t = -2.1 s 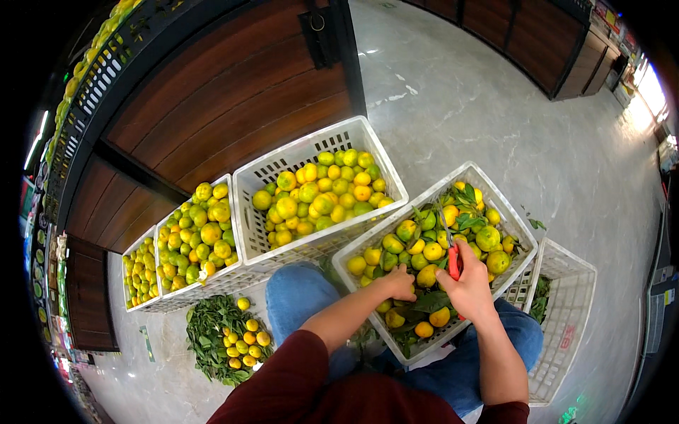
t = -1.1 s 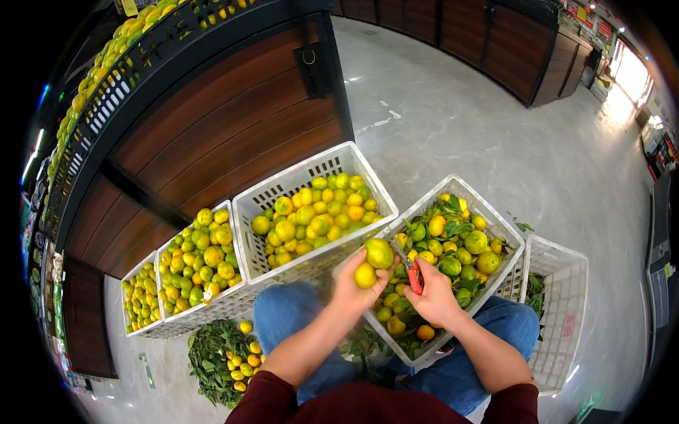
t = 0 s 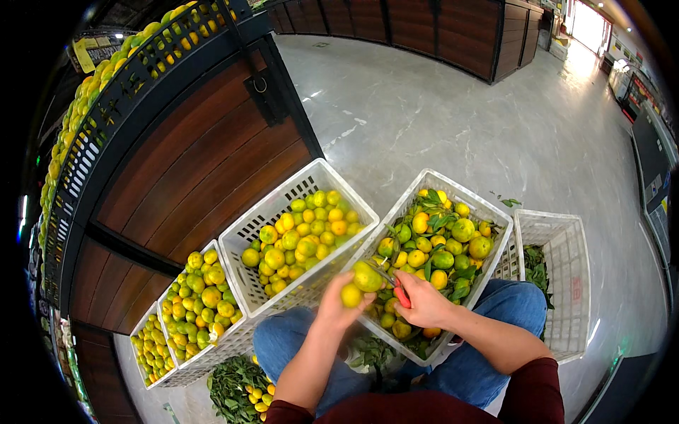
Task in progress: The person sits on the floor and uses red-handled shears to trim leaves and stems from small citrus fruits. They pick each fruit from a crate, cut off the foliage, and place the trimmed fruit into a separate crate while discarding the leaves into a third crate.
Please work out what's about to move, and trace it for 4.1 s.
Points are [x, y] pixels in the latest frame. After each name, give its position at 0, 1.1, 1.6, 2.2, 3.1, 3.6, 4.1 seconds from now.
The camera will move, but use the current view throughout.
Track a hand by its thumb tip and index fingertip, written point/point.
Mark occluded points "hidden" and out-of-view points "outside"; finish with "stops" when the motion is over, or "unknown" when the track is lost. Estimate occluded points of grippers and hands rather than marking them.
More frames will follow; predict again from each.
red-handled shears: [398, 287] [462, 250] [444, 252] [434, 250] [403, 271] [406, 290] [417, 295]
large yellow-green citrus: hidden hidden hidden [394, 265] [369, 255] [379, 274] [392, 287]
left hand: [350, 271]/[363, 266] [293, 253]/[307, 246] [417, 273]/[418, 271] [383, 254]/[397, 252] [354, 248]/[369, 241] [378, 269]/[384, 266] [402, 284]/[395, 291]
right hand: [397, 304]/[397, 274] [445, 257]/[446, 255] [425, 262]/[425, 259] [417, 256]/[419, 253] [411, 284]/[411, 258] [412, 304]/[417, 291] [422, 308]/[426, 296]

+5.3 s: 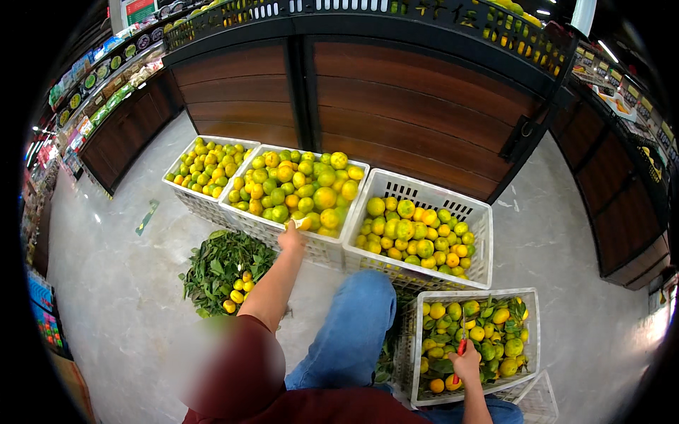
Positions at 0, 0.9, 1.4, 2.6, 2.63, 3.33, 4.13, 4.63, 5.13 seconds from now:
red-handled shears: [463, 343] [508, 330] [499, 338] [504, 342] [503, 342] [508, 343] [514, 348] [519, 355] [529, 350]
partly peeled citrus: [300, 224] [496, 297] [480, 316] [478, 326] [477, 327] [474, 336] [479, 345] [480, 344] [485, 373]
left hand: [290, 220]/[295, 228] [471, 295]/[472, 299] [460, 321]/[460, 320] [462, 326]/[462, 319] [462, 327]/[462, 320] [457, 333]/[459, 332] [469, 335]/[468, 332] [473, 333]/[473, 329] [480, 356]/[482, 351]
right hand: [449, 354]/[461, 348] [495, 327]/[501, 320] [487, 331]/[492, 327] [485, 339]/[499, 333] [484, 339]/[499, 333] [489, 343]/[499, 335] [489, 354]/[502, 340] [491, 355]/[507, 345] [504, 372]/[518, 343]

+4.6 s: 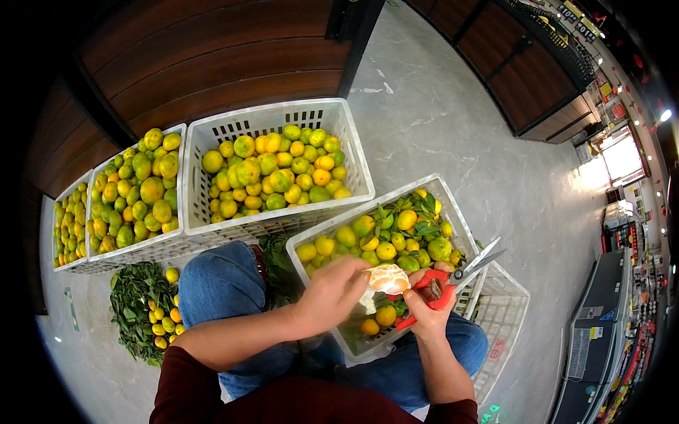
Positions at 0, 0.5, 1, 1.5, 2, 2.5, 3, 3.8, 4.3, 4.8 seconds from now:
red-handled shears: [446, 280] [454, 281] [486, 357] [488, 362] [466, 313] [437, 279] [430, 271] [464, 275] [488, 283] [471, 276]
partly peeled citrus: [387, 281] [405, 323] [400, 334] [394, 345] [389, 357] [182, 189] [183, 220] [181, 229] stops
left hand: [366, 277]/[365, 271] [378, 324]/[378, 315] outside outside [361, 352]/[365, 341] [177, 195]/[181, 193] [174, 226]/[176, 227] [222, 160]/[218, 147] [339, 247]/[342, 240] [344, 241]/[343, 235]
right hand: [407, 292]/[424, 270] [429, 322]/[435, 272] [441, 417]/[479, 343] [442, 413]/[483, 343] [418, 352]/[445, 300] [426, 289]/[428, 264] [414, 284]/[415, 265] [449, 285]/[450, 267] [474, 291]/[475, 273] [456, 289]/[458, 267]

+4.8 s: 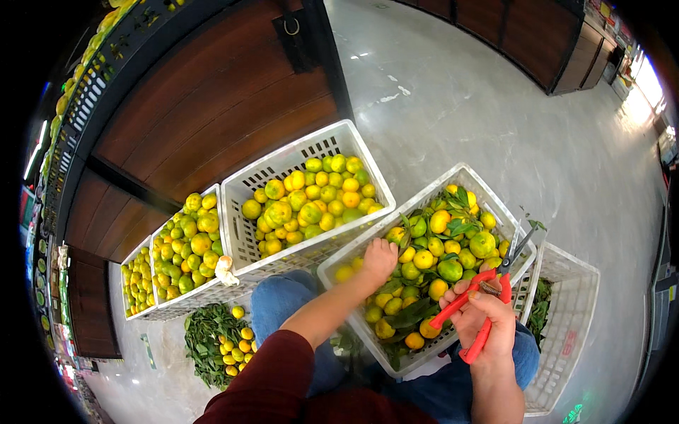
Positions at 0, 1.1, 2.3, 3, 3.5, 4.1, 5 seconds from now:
red-handled shears: [496, 277] [471, 261] [470, 253] [425, 261] [416, 260] [449, 257] [453, 263]
green citrus: hidden hidden [383, 242] [333, 243] hidden hidden hidden
left hand: [389, 257]/[386, 251] [287, 220]/[308, 218] [372, 222]/[389, 230] [317, 226]/[333, 232] [364, 273]/[374, 258] [382, 267]/[382, 254] [359, 278]/[362, 271]
right hand: [477, 296]/[482, 267] [449, 273]/[454, 257] [447, 266]/[449, 252] [408, 268]/[414, 253] [400, 270]/[409, 247] [426, 269]/[433, 259] [432, 279]/[440, 256]

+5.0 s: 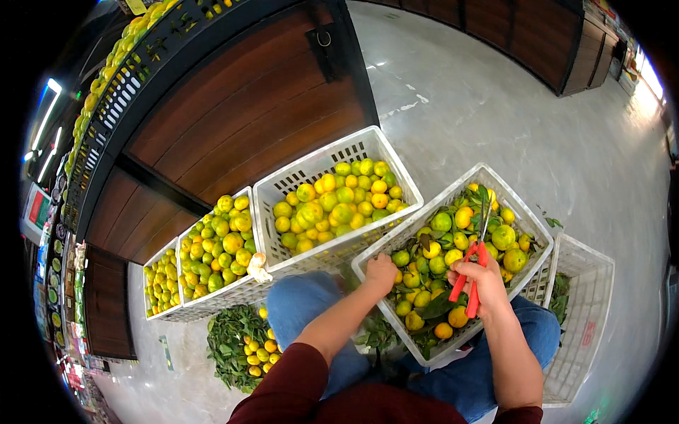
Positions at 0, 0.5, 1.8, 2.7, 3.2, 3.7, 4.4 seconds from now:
red-handled shears: [477, 249] [472, 246] [469, 247] [471, 252] [451, 253] [440, 245] [437, 252]
left hand: [387, 276]/[389, 269] [400, 274]/[398, 264] [411, 282]/[410, 266] [387, 232]/[388, 231] [398, 283]/[403, 264] [419, 264]/[413, 253] [389, 219]/[400, 227]
right hand: [460, 263]/[465, 245] [453, 259]/[457, 247] [458, 259]/[459, 248] [454, 265]/[455, 258] [434, 262]/[438, 255] [425, 255]/[430, 238] [422, 261]/[425, 247]

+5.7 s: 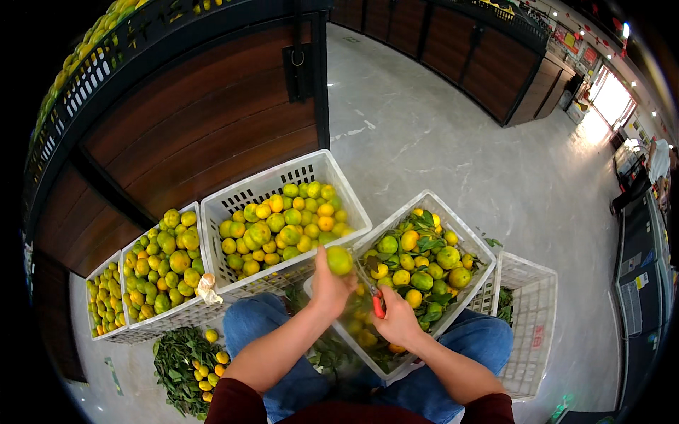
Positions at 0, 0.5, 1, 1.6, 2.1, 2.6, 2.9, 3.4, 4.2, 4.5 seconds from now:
red-handled shears: [377, 299] [377, 299] [395, 300] [459, 260] [464, 258] [443, 266] [413, 263] [400, 263] [405, 260] [423, 262]
green-yellow citrus: [339, 261] [357, 276] [323, 266] hidden hidden hidden hidden hidden hidden hidden
orange-yellow citrus: hidden hidden hidden [401, 336] [400, 313] [409, 310] [414, 308] [421, 305] [398, 297] [387, 293]
left hand: [316, 246]/[345, 258] [344, 261]/[361, 276] [305, 252]/[322, 257] [394, 340]/[407, 333] [391, 311]/[395, 295] [393, 316]/[400, 302] [405, 313]/[411, 291] [411, 319]/[419, 292] [404, 317]/[409, 305] [387, 262]/[399, 266]
right hand: [374, 312]/[380, 291] [371, 312]/[377, 293] [383, 310]/[385, 302] [444, 266]/[444, 261] [447, 264]/[447, 258] [427, 270]/[427, 266] [396, 265]/[397, 264] [384, 268]/[385, 269] [391, 261]/[393, 260] [408, 259]/[408, 250]

